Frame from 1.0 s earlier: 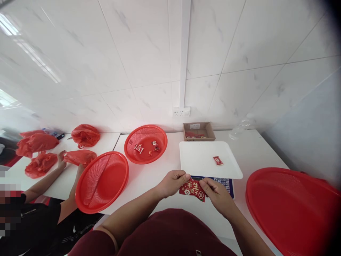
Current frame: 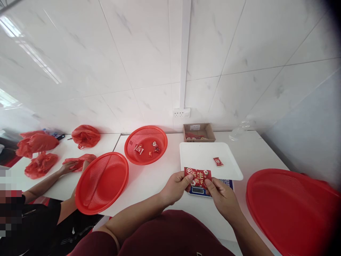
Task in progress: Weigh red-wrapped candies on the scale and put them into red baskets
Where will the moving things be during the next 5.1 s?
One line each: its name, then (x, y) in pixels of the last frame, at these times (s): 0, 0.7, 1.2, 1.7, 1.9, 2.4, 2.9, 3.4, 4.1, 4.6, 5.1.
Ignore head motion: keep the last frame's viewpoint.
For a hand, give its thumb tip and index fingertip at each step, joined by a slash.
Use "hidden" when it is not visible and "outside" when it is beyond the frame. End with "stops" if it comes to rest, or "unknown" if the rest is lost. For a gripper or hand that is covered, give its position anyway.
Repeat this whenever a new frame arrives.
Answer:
red packet with white floral emblems: (198, 178) (200, 185) (197, 187) (197, 186) (197, 188) (195, 183) (200, 181) (213, 188) (246, 203) (244, 202) (237, 199)
left hand: (195, 172)/(191, 185) (199, 187)/(199, 194) (204, 194)/(202, 197) (205, 195)/(203, 198) (205, 200)/(201, 201) (193, 180)/(190, 189) (194, 169)/(191, 176) (221, 190)/(217, 191) (250, 198)/(245, 205) (270, 220)/(247, 215) (260, 218)/(240, 208)
right hand: (205, 179)/(209, 192) (198, 184)/(195, 191) (200, 182)/(196, 193) (197, 184)/(197, 195) (194, 187)/(197, 200) (195, 179)/(195, 188) (207, 182)/(204, 192) (218, 189)/(210, 193) (245, 204)/(234, 211) (234, 205)/(234, 214) (232, 199)/(230, 211)

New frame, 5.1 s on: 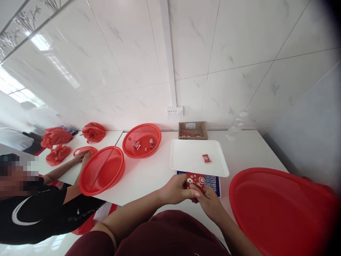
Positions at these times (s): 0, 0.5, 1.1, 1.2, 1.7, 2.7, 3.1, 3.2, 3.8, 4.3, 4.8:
red packet with white floral emblems: (196, 183) (204, 191) (214, 196) (212, 196) (201, 195) (196, 191) (199, 191) (198, 190) (201, 181) (204, 182) (207, 185)
left hand: (201, 195)/(199, 192) (211, 200)/(207, 203) (221, 215)/(218, 212) (220, 217)/(214, 212) (208, 206)/(204, 207) (206, 187)/(202, 193) (208, 188)/(201, 195) (208, 187)/(199, 193) (205, 179)/(200, 180) (206, 179)/(200, 183) (205, 180)/(201, 186)
right hand: (190, 182)/(193, 195) (208, 189)/(199, 205) (211, 195)/(199, 199) (207, 194)/(198, 199) (197, 194)/(197, 205) (198, 191)/(195, 199) (201, 190)/(199, 200) (201, 190)/(198, 200) (207, 179)/(203, 186) (208, 179)/(206, 186) (206, 181)/(211, 194)

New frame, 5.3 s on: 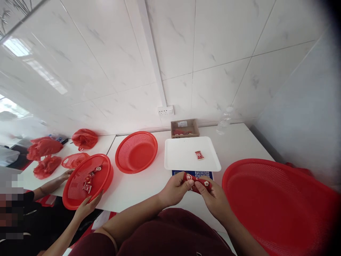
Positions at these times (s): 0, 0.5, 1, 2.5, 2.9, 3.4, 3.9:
red packet with white floral emblems: (197, 183) (197, 187) (196, 183) (195, 176) (194, 172) (192, 174) (182, 176)
left hand: (195, 180)/(193, 185) (198, 193)/(191, 190) (199, 186)/(193, 184) (199, 183)/(191, 176) (196, 177)/(189, 173) (195, 181)/(191, 174) (185, 179)/(182, 174)
right hand: (195, 180)/(195, 187) (195, 184)/(202, 196) (199, 182)/(195, 185) (196, 177)/(193, 177) (195, 174)/(191, 174) (193, 176)/(190, 175) (185, 179)/(182, 176)

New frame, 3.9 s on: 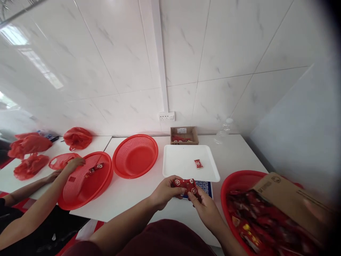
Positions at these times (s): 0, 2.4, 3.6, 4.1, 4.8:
red packet with white floral emblems: (185, 186) (160, 182) stops
red packet with yellow characters: hidden (235, 196) (168, 161) stops
green and white packet: hidden (234, 210) (234, 210) (267, 199) (267, 199)
left hand: (189, 191)/(185, 184) (161, 180)/(162, 177) (162, 177)/(163, 178) (161, 180)/(162, 179) (159, 181)/(160, 178)
right hand: (188, 190)/(184, 186) (243, 194)/(248, 191) (237, 211)/(237, 208) (244, 204)/(246, 198) (230, 188)/(231, 184)

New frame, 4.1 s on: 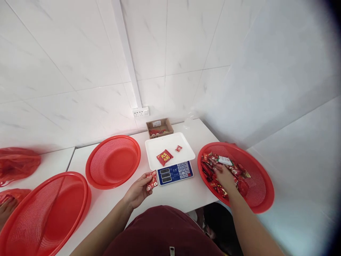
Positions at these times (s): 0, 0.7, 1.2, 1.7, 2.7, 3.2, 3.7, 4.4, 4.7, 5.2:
red packet with white floral emblems: (152, 181) (151, 180) (147, 181) (146, 180) (153, 179) (152, 180) (151, 182) (147, 182) (159, 183) (165, 200)
small dark red candy packet: hidden (204, 160) (173, 155) (174, 149) stops
small dark red candy packet: hidden hidden hidden hidden hidden (223, 157) (186, 157) (172, 155) (173, 159) (173, 159)
left hand: (153, 175)/(153, 175) (152, 178)/(151, 174) (148, 179)/(147, 175) (149, 178)/(148, 173) (155, 178)/(156, 173) (154, 179)/(154, 175) (153, 181)/(154, 176) (149, 180)/(150, 175) (159, 182)/(161, 178) (167, 193)/(173, 197)
right hand: (213, 169)/(213, 165) (204, 161)/(203, 158) (164, 165)/(162, 157) (197, 161)/(199, 155) (213, 162)/(216, 158) (225, 160)/(224, 159) (188, 155)/(187, 154) (166, 159)/(165, 153) (163, 177)/(161, 184) (164, 190)/(159, 201)

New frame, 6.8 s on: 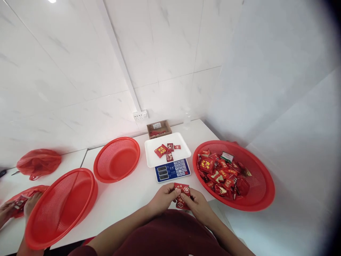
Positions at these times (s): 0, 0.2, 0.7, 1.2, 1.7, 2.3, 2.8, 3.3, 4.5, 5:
red packet with white floral emblems: (182, 196) (194, 191) (208, 188) (215, 188) (212, 185) (213, 191) (192, 192) (175, 182) (153, 177) (151, 178)
small dark red candy packet: hidden hidden hidden hidden hidden hidden hidden hidden (203, 162) (209, 154)
left hand: (182, 189)/(185, 193) (196, 186)/(196, 190) (211, 183)/(207, 187) (217, 183)/(212, 186) (217, 188)/(210, 184) (216, 188)/(211, 188) (197, 188)/(194, 186) (178, 178)/(177, 177) (154, 171)/(158, 175) (152, 171)/(156, 175)
right hand: (179, 192)/(178, 198) (192, 188)/(189, 194) (208, 190)/(199, 190) (214, 187)/(204, 188) (221, 185)/(216, 177) (222, 186)/(216, 176) (213, 170)/(213, 170) (211, 164)/(212, 168) (202, 165)/(206, 161) (206, 154)/(208, 154)

